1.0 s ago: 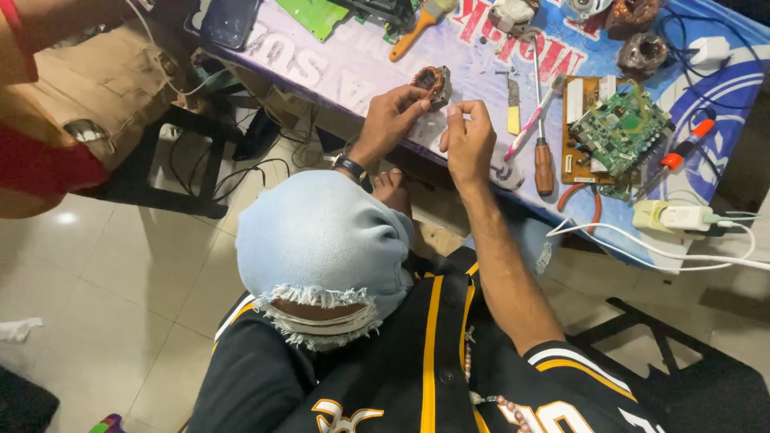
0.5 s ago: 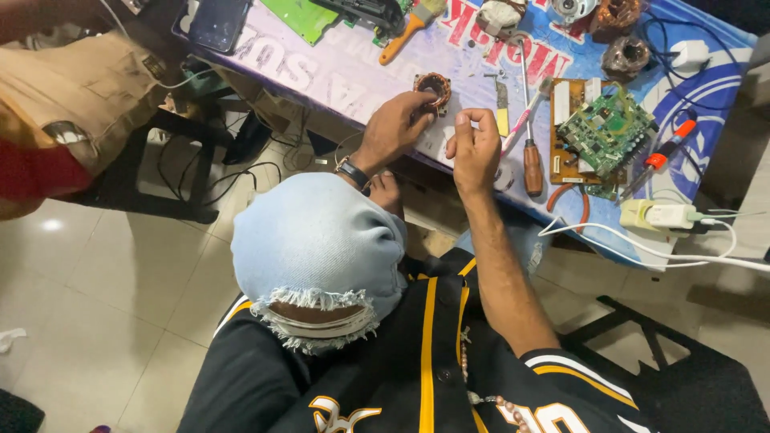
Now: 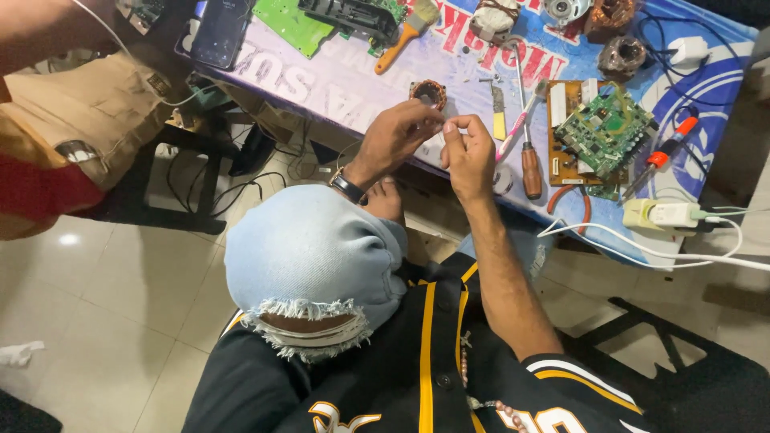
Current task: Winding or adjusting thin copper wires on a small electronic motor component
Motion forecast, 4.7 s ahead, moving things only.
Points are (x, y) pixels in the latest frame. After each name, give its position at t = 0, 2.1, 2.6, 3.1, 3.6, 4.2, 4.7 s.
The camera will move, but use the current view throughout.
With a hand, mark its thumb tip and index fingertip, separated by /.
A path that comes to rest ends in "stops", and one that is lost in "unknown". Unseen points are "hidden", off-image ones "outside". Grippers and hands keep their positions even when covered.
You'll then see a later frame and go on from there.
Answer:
left hand: (441, 128)/(446, 119) (435, 135)/(430, 148) (436, 134)/(429, 139) (403, 156)/(402, 158) (429, 112)/(429, 92) (426, 118)/(424, 93) (424, 121)/(426, 97)
right hand: (450, 124)/(444, 124) (559, 406)/(549, 321) (441, 147)/(431, 138) (444, 151)/(437, 147) (471, 139)/(467, 138) (447, 139)/(445, 138) (430, 128)/(429, 129)

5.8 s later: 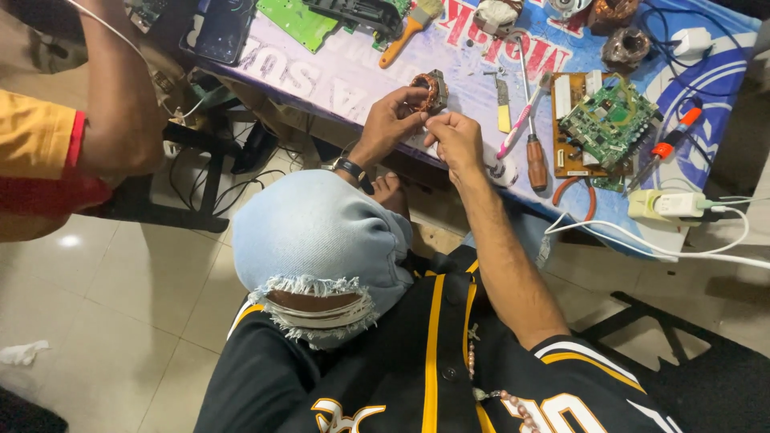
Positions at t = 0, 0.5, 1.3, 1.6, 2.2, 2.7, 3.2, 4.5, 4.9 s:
left hand: (426, 115)/(429, 90) (426, 117)/(430, 93) (426, 120)/(432, 95) (422, 111)/(435, 98) (430, 114)/(437, 101) (423, 108)/(436, 97) (437, 109)/(446, 102) (441, 91)/(430, 102) (436, 89)/(427, 92)
right hand: (428, 123)/(427, 124) (431, 125)/(430, 126) (432, 120)/(431, 124) (431, 119)/(433, 128) (438, 122)/(440, 125) (439, 115)/(448, 115) (443, 112)/(458, 100) (443, 116)/(453, 104) (448, 116)/(454, 109)

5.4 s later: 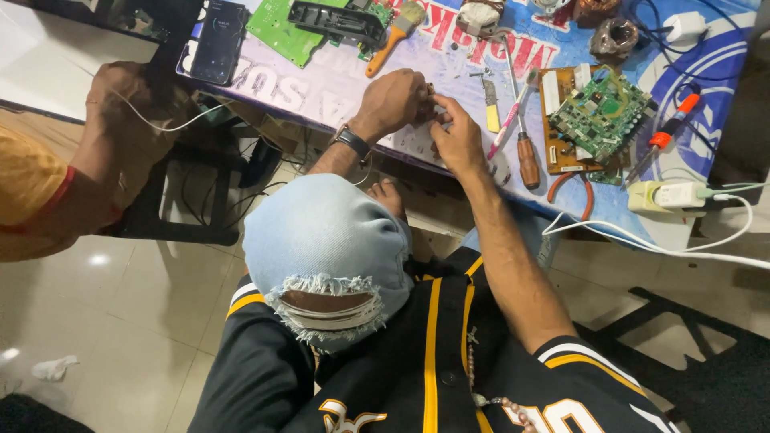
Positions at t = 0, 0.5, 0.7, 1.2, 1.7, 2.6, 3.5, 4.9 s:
left hand: (419, 93)/(416, 99) (414, 65)/(417, 77) (414, 65)/(415, 76) (426, 58)/(423, 70) (426, 56)/(427, 58) (419, 116)/(426, 106) (427, 120)/(426, 104) (437, 137)/(414, 119)
right hand: (434, 123)/(432, 95) (439, 121)/(446, 107) (438, 125)/(447, 109) (448, 110)/(452, 93) (429, 77)/(425, 94) (449, 54)/(440, 68) (452, 60)/(440, 74) (436, 62)/(435, 80)

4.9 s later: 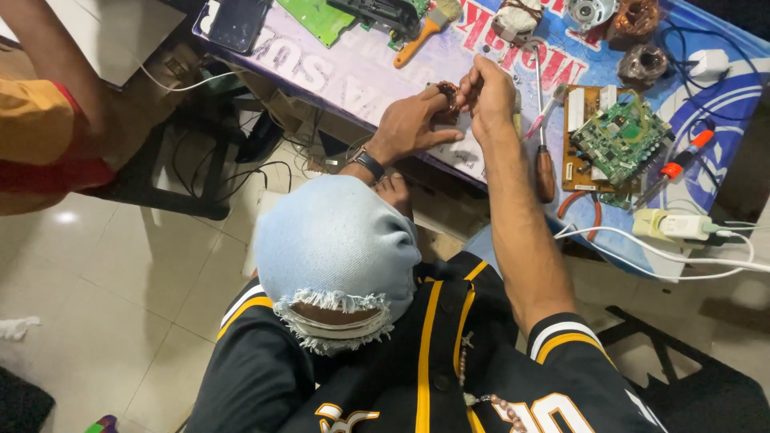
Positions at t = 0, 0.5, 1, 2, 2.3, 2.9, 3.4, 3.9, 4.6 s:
small copper-wound motor stator: (444, 102) (446, 101) (445, 102) (440, 108) (440, 110) (442, 114) (440, 114) (434, 117) (433, 116)
left hand: (464, 137)/(442, 115) (455, 119)/(440, 111) (453, 129)/(450, 137) (442, 130)/(421, 145) (439, 129)/(420, 145) (437, 127)/(425, 154) (433, 129)/(427, 144) (414, 117)/(415, 137) (411, 117)/(411, 139)
right hand: (474, 61)/(472, 79) (481, 64)/(475, 82) (481, 65)/(473, 83) (468, 71)/(466, 86) (445, 67)/(448, 88) (440, 71)/(448, 90) (445, 69)/(451, 92) (438, 72)/(444, 96) (441, 75)/(446, 97)

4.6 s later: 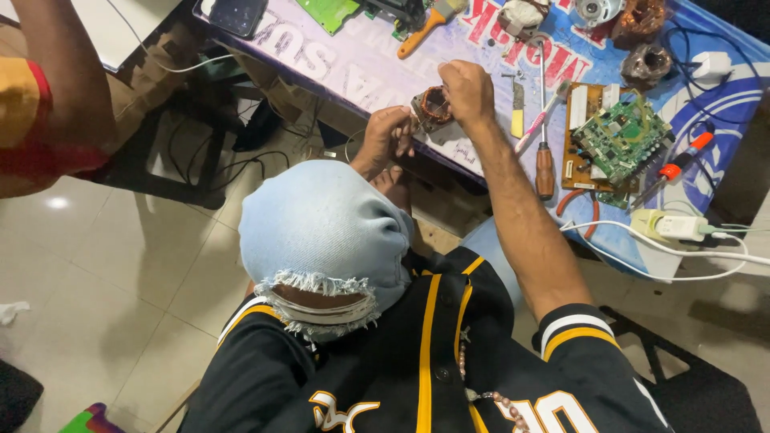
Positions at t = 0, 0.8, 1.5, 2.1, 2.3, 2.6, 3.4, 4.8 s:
left hand: (411, 108)/(410, 131) (428, 119)/(438, 99) (438, 125)/(433, 111) (429, 119)/(434, 114) (426, 115)/(434, 110) (419, 110)/(421, 121) (412, 108)/(414, 110) (449, 126)/(435, 102)
right hand: (442, 66)/(447, 90) (450, 70)/(460, 90) (450, 69)/(461, 91) (483, 56)/(488, 81) (477, 58)/(476, 82) (482, 58)/(475, 80) (483, 57)/(477, 81) (458, 115)/(452, 130)

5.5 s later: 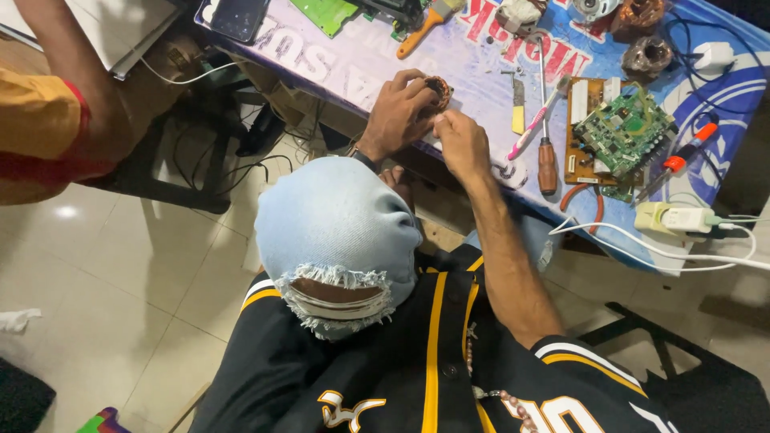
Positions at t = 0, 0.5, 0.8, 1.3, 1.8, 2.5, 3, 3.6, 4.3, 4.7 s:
left hand: (440, 117)/(436, 98) (447, 115)/(432, 98) (443, 115)/(431, 97) (441, 115)/(429, 95) (435, 103)/(423, 89) (429, 115)/(434, 89) (455, 143)/(456, 137) (448, 129)/(437, 140) (412, 109)/(416, 81) (433, 105)/(430, 92)
right hand: (439, 118)/(438, 138) (444, 133)/(434, 140) (444, 165)/(435, 165) (475, 174)/(470, 170) (452, 162)/(450, 170) (461, 157)/(462, 152) (467, 146)/(472, 135) (451, 145)/(446, 143) (453, 142)/(448, 144) (469, 131)/(466, 136)

